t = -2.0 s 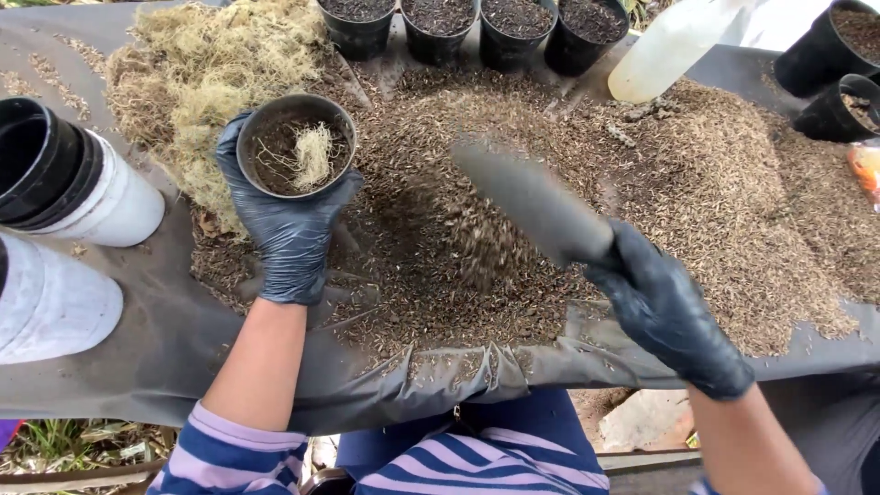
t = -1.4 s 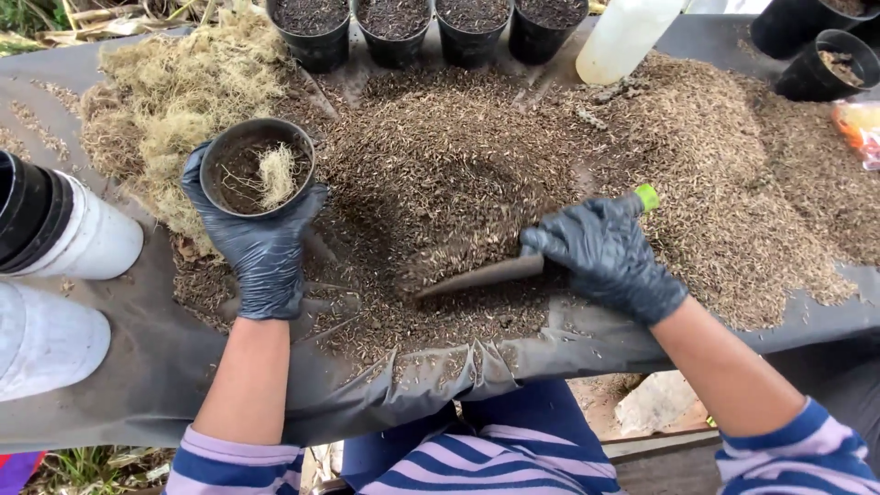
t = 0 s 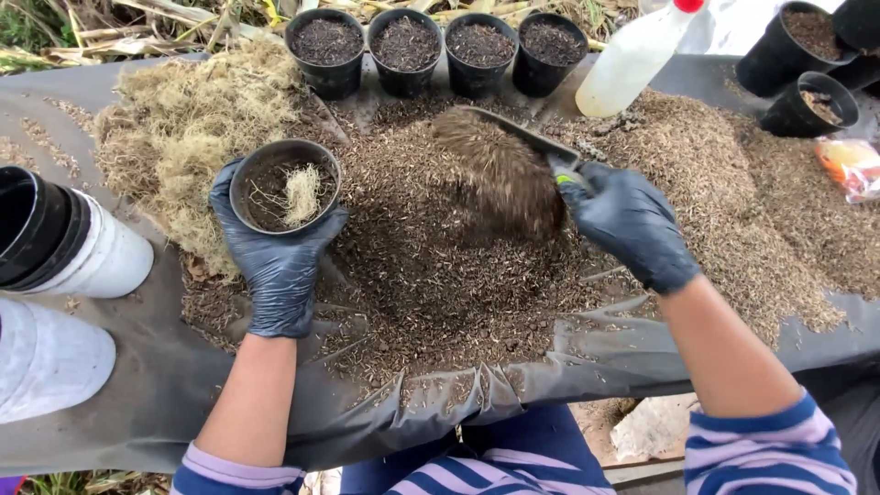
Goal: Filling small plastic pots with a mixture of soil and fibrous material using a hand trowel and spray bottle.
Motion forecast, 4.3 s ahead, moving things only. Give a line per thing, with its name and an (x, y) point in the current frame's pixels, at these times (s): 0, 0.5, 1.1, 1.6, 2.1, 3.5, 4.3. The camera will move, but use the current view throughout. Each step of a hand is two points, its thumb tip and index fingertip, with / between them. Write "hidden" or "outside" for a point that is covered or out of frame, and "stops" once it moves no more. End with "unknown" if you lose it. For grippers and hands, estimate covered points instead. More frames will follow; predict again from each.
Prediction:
small black plastic pot: (285, 188) (270, 184) (252, 186) (266, 184) (315, 195) (383, 193) (373, 194)
hand trowel with grey and green handle: (557, 158) (509, 121) (462, 101) (520, 106) (674, 194) (583, 137) (523, 78)
left hand: (336, 202)/(246, 163) (318, 204)/(217, 166) (310, 194)/(207, 165) (319, 196)/(224, 163) (361, 219)/(282, 164) (414, 222)/(361, 156) (420, 213)/(356, 145)
right hand: (560, 180)/(564, 191) (511, 130)/(523, 127) (472, 104)/(468, 104) (533, 117)/(515, 100) (669, 187)/(707, 187) (618, 141)/(625, 127) (759, 17)/(720, 4)

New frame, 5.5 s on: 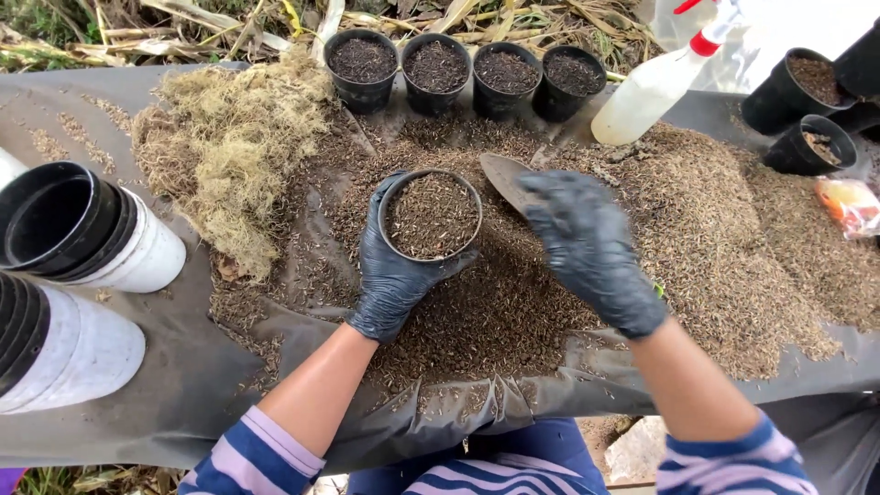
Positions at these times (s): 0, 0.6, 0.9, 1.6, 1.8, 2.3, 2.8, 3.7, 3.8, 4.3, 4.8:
small black plastic pot: (430, 216) (433, 220) (435, 217) (444, 225) (448, 227) (451, 226) (450, 228) stops
white spray bottle with red trigger: (650, 91) (650, 91) (650, 91) (703, 146) (644, 271) (602, 302) (604, 319) (595, 319) (593, 318) (578, 318) (568, 338)
left hand: (478, 257)/(409, 177) (476, 258)/(421, 188) (463, 257)/(419, 185) (472, 266)/(426, 181) (475, 267)/(429, 188) (402, 193)/(454, 196) (425, 219)/(443, 193) (478, 275)/(436, 199) (479, 275)/(436, 199) (484, 274)/(440, 198) (472, 276)/(430, 197)
right hand: (525, 205)/(521, 178) (600, 121)/(615, 92) (671, 71)/(743, 49) (773, 57)/(789, 56) (676, 168)/(676, 149) (589, 225)/(567, 165) (576, 231)/(549, 216) (519, 223)/(536, 238) (518, 225)/(534, 224) (497, 230)/(514, 211) (469, 262)/(484, 237)

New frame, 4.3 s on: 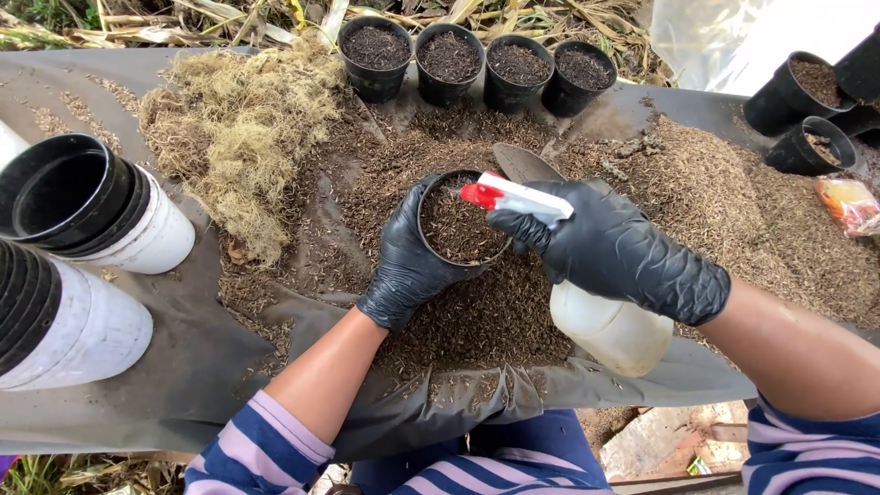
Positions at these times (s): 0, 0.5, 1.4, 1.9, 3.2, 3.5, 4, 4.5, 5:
white spray bottle with red trigger: (598, 296) (590, 314) (631, 356) (643, 340) (645, 318) (633, 320) (620, 343) (623, 308) (641, 342)
right hand: (512, 214)/(526, 198) (486, 242)/(498, 221) (540, 306)/(530, 268) (555, 276)/(549, 224) (556, 250)/(553, 217) (586, 276)/(559, 218) (527, 293)/(522, 238) (566, 250)/(530, 225) (553, 279)/(547, 222)

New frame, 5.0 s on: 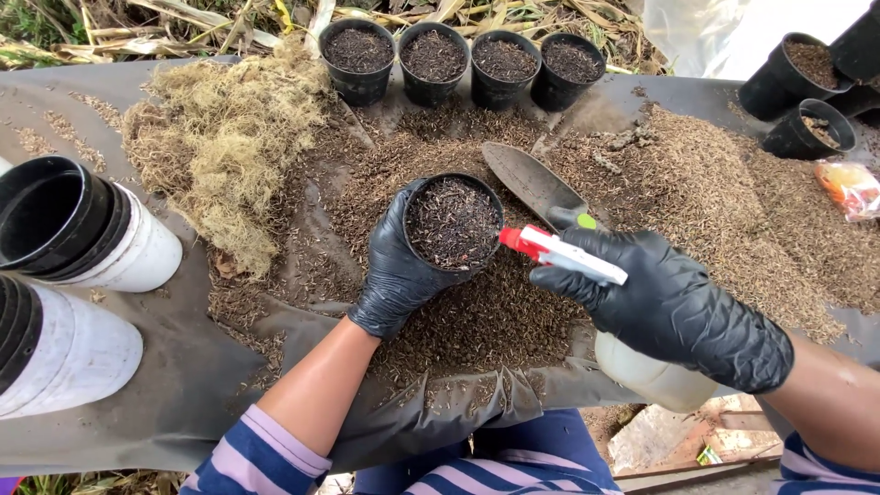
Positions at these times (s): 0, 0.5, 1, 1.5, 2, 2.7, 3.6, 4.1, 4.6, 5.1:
white spray bottle with red trigger: (638, 344) (619, 344) (607, 349) (644, 324) (654, 344) (624, 310) (639, 364) (640, 322) (762, 123) (670, 76)
left hand: (479, 257)/(432, 182) (479, 258)/(430, 182) (478, 256)/(430, 184) (430, 213)/(437, 183) (476, 255)/(437, 188) (478, 260)/(435, 185) (476, 260)/(428, 184) (474, 253)/(435, 186) (468, 261)/(417, 190) (478, 268)/(431, 192)
right hand: (546, 283)/(538, 224) (517, 288)/(521, 245) (511, 301)/(506, 262) (595, 270)/(552, 221) (558, 279)/(548, 221) (542, 237)/(529, 200) (534, 311)/(521, 265) (560, 252)/(552, 216) outside outside/(796, 10)

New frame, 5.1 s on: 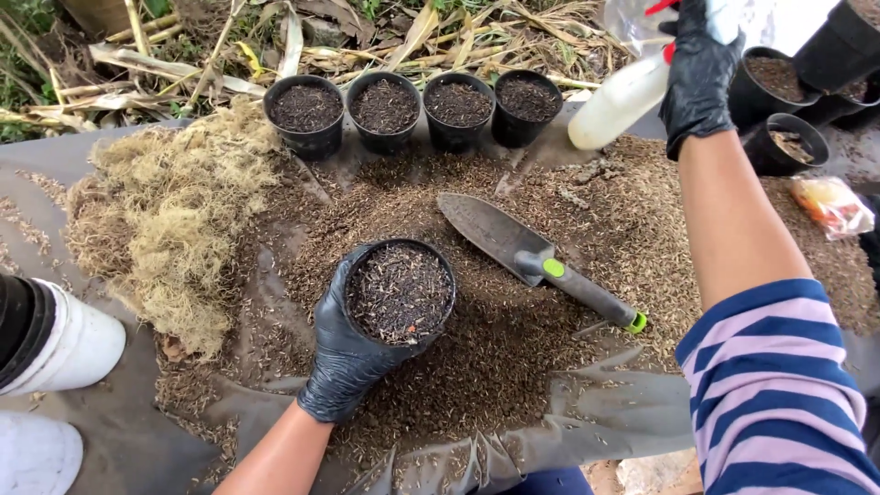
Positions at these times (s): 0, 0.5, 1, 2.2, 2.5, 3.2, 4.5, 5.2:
small black plastic pot: (400, 293) (397, 285) (385, 276) (376, 263) (380, 263) (421, 149) (490, 65) (502, 66)
white spray bottle with red trigger: (626, 96) (604, 101) (603, 92) (609, 99) (618, 103) stops
left hand: (431, 323)/(375, 247) (429, 315)/(376, 244) (417, 304)/(356, 234) (414, 300)/(343, 232) (380, 268)/(366, 226) (407, 285)/(346, 221) (401, 281)/(357, 226) (407, 280)/(360, 224)
right hand: outside/(744, 22) (621, 12)/(674, 13) (623, 38)/(653, 31) (619, 81)/(632, 119) (479, 173)/(530, 126) (395, 185)/(387, 134) (450, 67)/outside (525, 182)/(558, 168)

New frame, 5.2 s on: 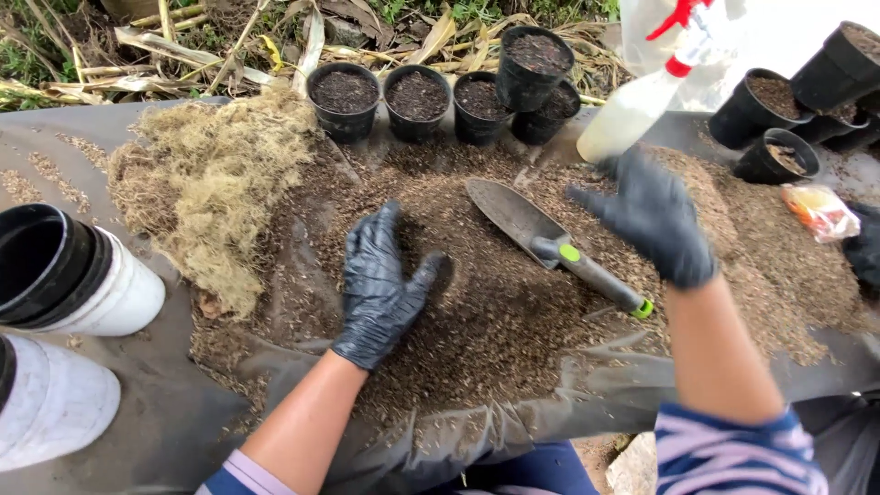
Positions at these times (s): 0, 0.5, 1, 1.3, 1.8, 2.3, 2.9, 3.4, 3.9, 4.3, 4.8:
hand trowel with grey and green handle: (554, 245) (570, 209) (532, 208) (562, 189) (538, 213) (526, 208) (474, 177) (555, 196) (563, 181) (572, 183) (603, 202)
left hand: (438, 256)/(397, 203) (361, 190)/(350, 181) (421, 205)/(408, 191) (393, 180)/(373, 176) (384, 203)/(380, 203) (402, 176)/(382, 181) (350, 172)/(333, 184) (458, 230)/(430, 186) (498, 193)/(473, 152) (508, 188)/(495, 152) (386, 207)/(385, 182)
right hand: (557, 168)/(584, 160) (574, 235)/(588, 216) (536, 224)/(549, 214) (557, 206)/(576, 192) (559, 241)/(571, 218) (524, 232)/(539, 214) (485, 185)/(486, 175) (561, 209)/(562, 185) (574, 204)/(582, 196) (573, 206)/(578, 179) (606, 209)/(597, 186)

